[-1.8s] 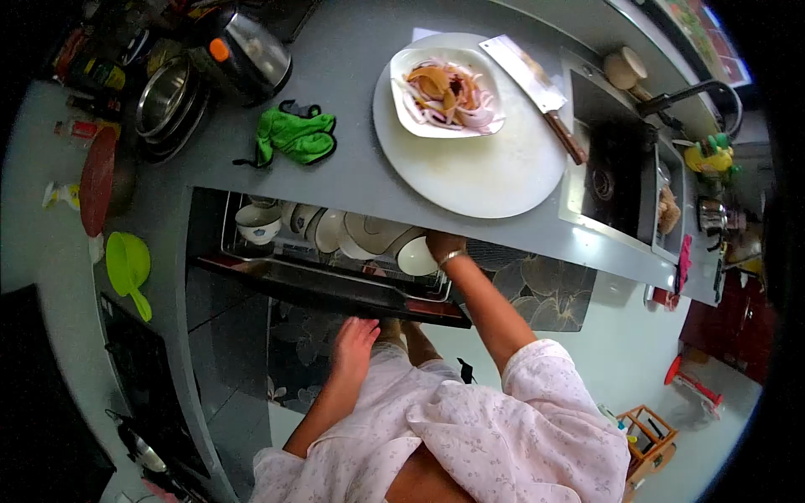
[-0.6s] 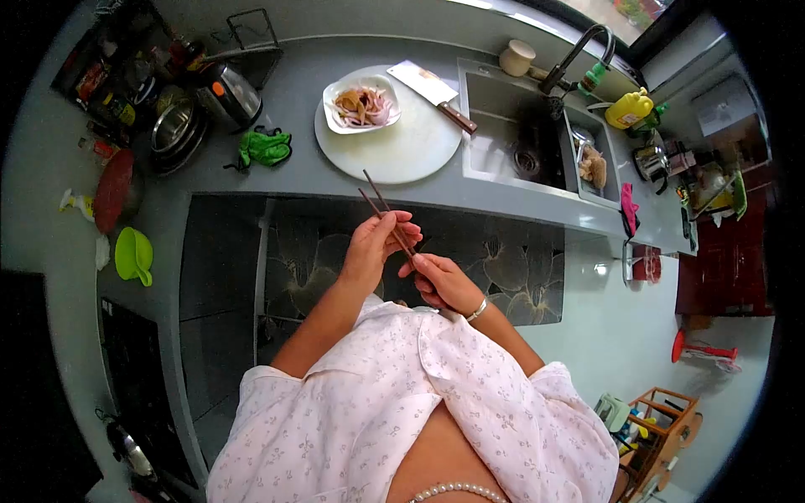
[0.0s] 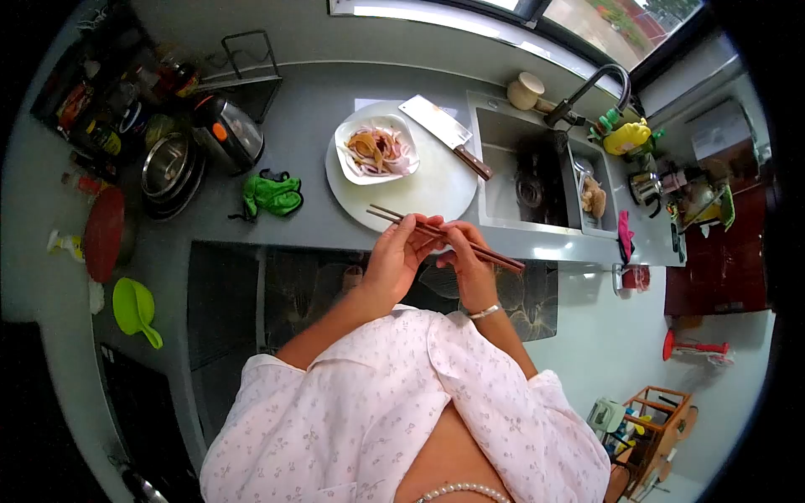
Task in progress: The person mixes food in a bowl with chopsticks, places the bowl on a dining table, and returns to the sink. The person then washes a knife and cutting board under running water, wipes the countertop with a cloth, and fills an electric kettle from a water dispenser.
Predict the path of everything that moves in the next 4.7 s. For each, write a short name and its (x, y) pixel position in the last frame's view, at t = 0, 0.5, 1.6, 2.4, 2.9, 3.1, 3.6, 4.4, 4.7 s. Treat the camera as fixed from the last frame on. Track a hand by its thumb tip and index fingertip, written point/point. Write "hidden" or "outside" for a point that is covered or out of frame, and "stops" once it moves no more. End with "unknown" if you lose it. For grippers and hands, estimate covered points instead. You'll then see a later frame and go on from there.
pair of brown wooden chopsticks: (445, 238) (413, 158) (434, 150) (410, 155) (429, 156) (421, 150) (417, 147) (413, 146) (443, 166)
left hand: (405, 216)/(421, 219) (307, 155)/(316, 154) (339, 158)/(340, 153) stops
right hand: (460, 234)/(448, 228) (408, 151)/(408, 151) (429, 142)/(429, 143) (403, 150)/(403, 149) (429, 149)/(428, 150) (421, 143)/(419, 145) (411, 140)/(409, 142) (408, 138)/(406, 140) (440, 156)/(438, 161)

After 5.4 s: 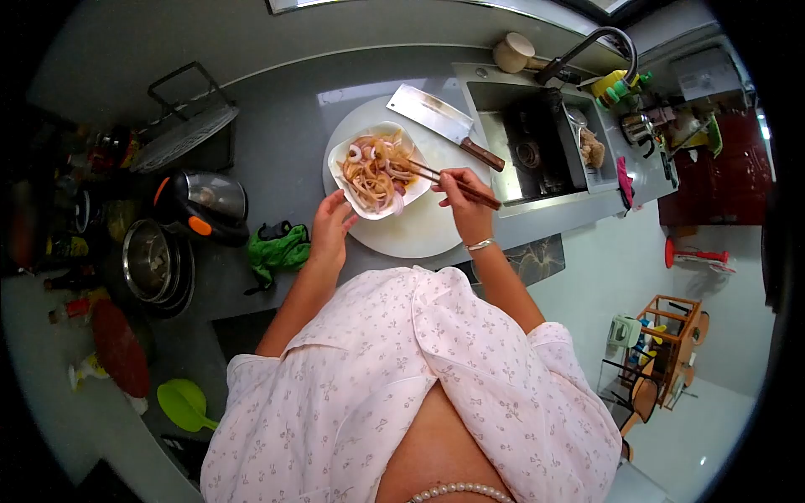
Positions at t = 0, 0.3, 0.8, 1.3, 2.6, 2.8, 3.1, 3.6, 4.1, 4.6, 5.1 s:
pair of brown wooden chopsticks: (453, 184) (453, 186) (435, 183) (420, 223) (444, 195) (449, 179) (431, 196) (440, 193) (422, 178) (405, 162) (404, 170)
right hand: (447, 174)/(444, 176) (445, 177)/(442, 178) (431, 180)/(431, 176) (406, 222)/(407, 216) (438, 184)/(434, 184) (447, 172)/(442, 170) (422, 191)/(422, 187) (431, 190)/(431, 186) (415, 177)/(415, 170) (396, 157)/(394, 155) (394, 169)/(392, 164)

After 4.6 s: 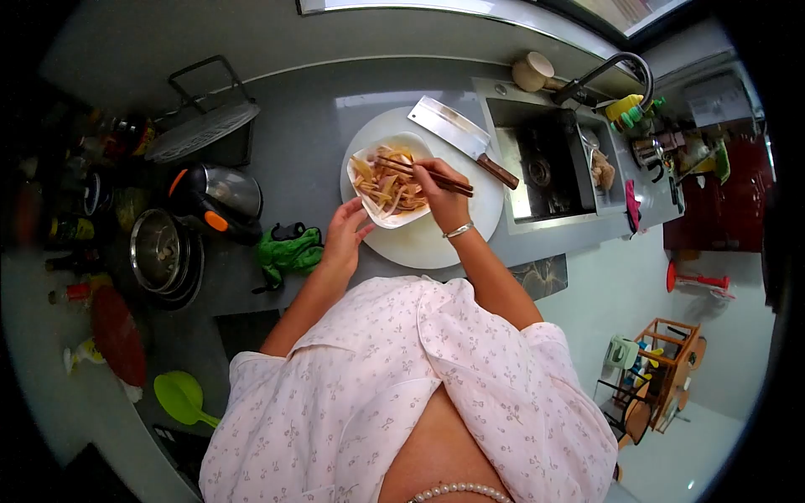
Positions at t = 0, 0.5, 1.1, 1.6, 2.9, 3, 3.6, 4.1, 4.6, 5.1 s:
pair of brown wooden chopsticks: (425, 175) (425, 183) (432, 203) (438, 188) (423, 196) (429, 199) (452, 194) (440, 228) (432, 225) (446, 222)
right hand: (417, 169)/(415, 167) (415, 180)/(413, 176) (416, 198)/(416, 191) (425, 186)/(423, 181) (417, 192)/(414, 184) (422, 197)/(420, 189) (452, 189)/(447, 185) (435, 225)/(429, 219) (426, 220)/(424, 215) (432, 223)/(432, 218)

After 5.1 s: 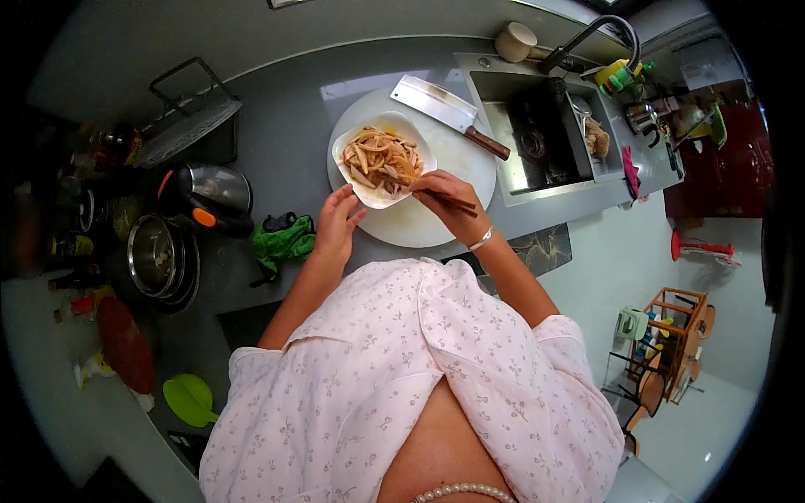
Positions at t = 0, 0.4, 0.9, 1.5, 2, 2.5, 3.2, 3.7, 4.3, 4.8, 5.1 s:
pair of brown wooden chopsticks: (434, 195) (485, 186) (455, 180) (437, 188) (461, 182) (467, 167) (444, 168) (477, 159) (453, 146) (452, 154) (451, 161)
left hand: (353, 198)/(353, 186) (352, 197)/(352, 186) (352, 197)/(352, 187) (354, 198)/(350, 187) (373, 200)/(352, 180) (370, 199)/(344, 183) (372, 200)/(348, 178) (370, 200)/(345, 179) (372, 199)/(346, 177) (370, 196)/(345, 176) (368, 192)/(349, 174)
right hand: (420, 197)/(419, 192) (480, 175)/(474, 172) (452, 172)/(446, 169) (432, 187)/(426, 184) (457, 173)/(451, 173) (459, 159)/(454, 155) (441, 163)/(434, 161) (477, 152)/(471, 151) (449, 140)/(442, 139) (448, 149)/(441, 148) (447, 157)/(439, 156)

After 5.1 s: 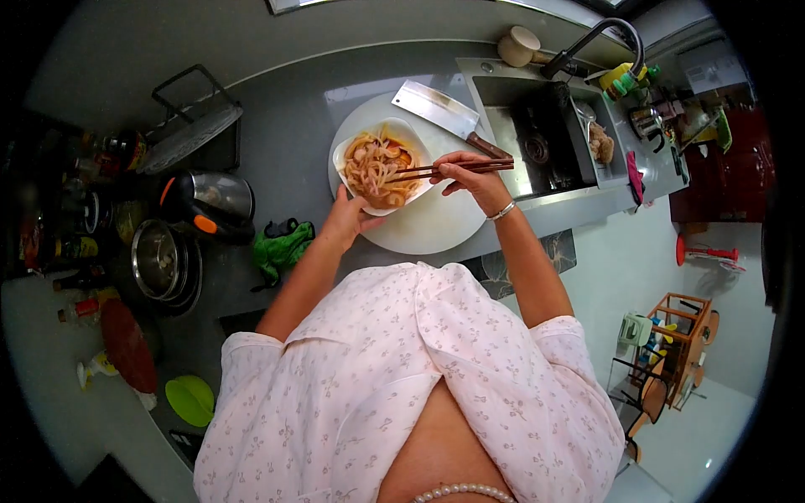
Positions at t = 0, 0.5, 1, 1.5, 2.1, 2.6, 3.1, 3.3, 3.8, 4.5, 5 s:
pair of brown wooden chopsticks: (450, 170) (437, 182) (437, 180) (452, 167) (457, 171) (431, 158) (446, 153) (418, 145) (420, 142) (445, 200) (458, 188)
left hand: (368, 200)/(350, 181) (355, 193)/(361, 185) (361, 199)/(356, 184) (362, 202)/(351, 185) (362, 201)/(352, 186) (365, 205)/(356, 188) (365, 203)/(360, 190) (365, 205)/(359, 193) (371, 211)/(372, 204) (373, 217)/(379, 210) (372, 216)/(388, 221)
right hand: (446, 166)/(438, 164) (429, 181)/(424, 180) (433, 186)/(429, 181) (445, 163)/(439, 160) (456, 163)/(450, 161) (427, 149)/(420, 148) (436, 146)/(431, 145) (411, 147)/(408, 142) (410, 151)/(407, 144) (437, 204)/(431, 201) (450, 192)/(447, 188)

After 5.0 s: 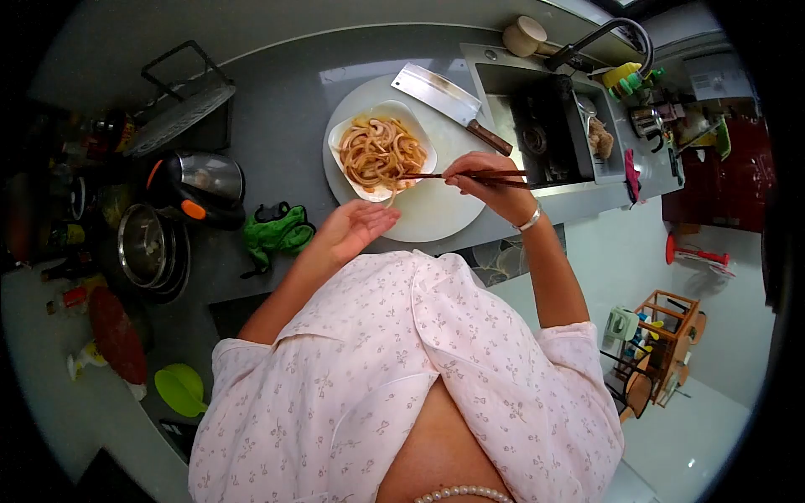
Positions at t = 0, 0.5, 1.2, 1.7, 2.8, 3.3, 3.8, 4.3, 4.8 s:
white bowl of sliced onion salad: (381, 151) (381, 151) (381, 151) (381, 151) (385, 150) (407, 161) (472, 195) (585, 281) (627, 349)
pair of brown wooden chopsticks: (462, 177) (444, 172) (441, 168) (407, 134) (460, 181) (479, 185) (544, 231) (617, 318) (627, 368)
left hand: (369, 202)/(384, 207) (365, 200)/(382, 199) (336, 198)/(346, 195) (338, 196)/(345, 194) (365, 190)/(347, 165) (371, 198)/(353, 163) (413, 221)/(399, 175) (525, 280)/(520, 237) (593, 337)/(597, 309)
right hand: (453, 181)/(450, 176) (435, 175)/(432, 170) (433, 166)/(427, 161) (403, 128)/(397, 126) (454, 174)/(449, 169) (477, 180)/(472, 173) (537, 226)/(534, 217) (617, 315)/(615, 307) (631, 365)/(629, 360)

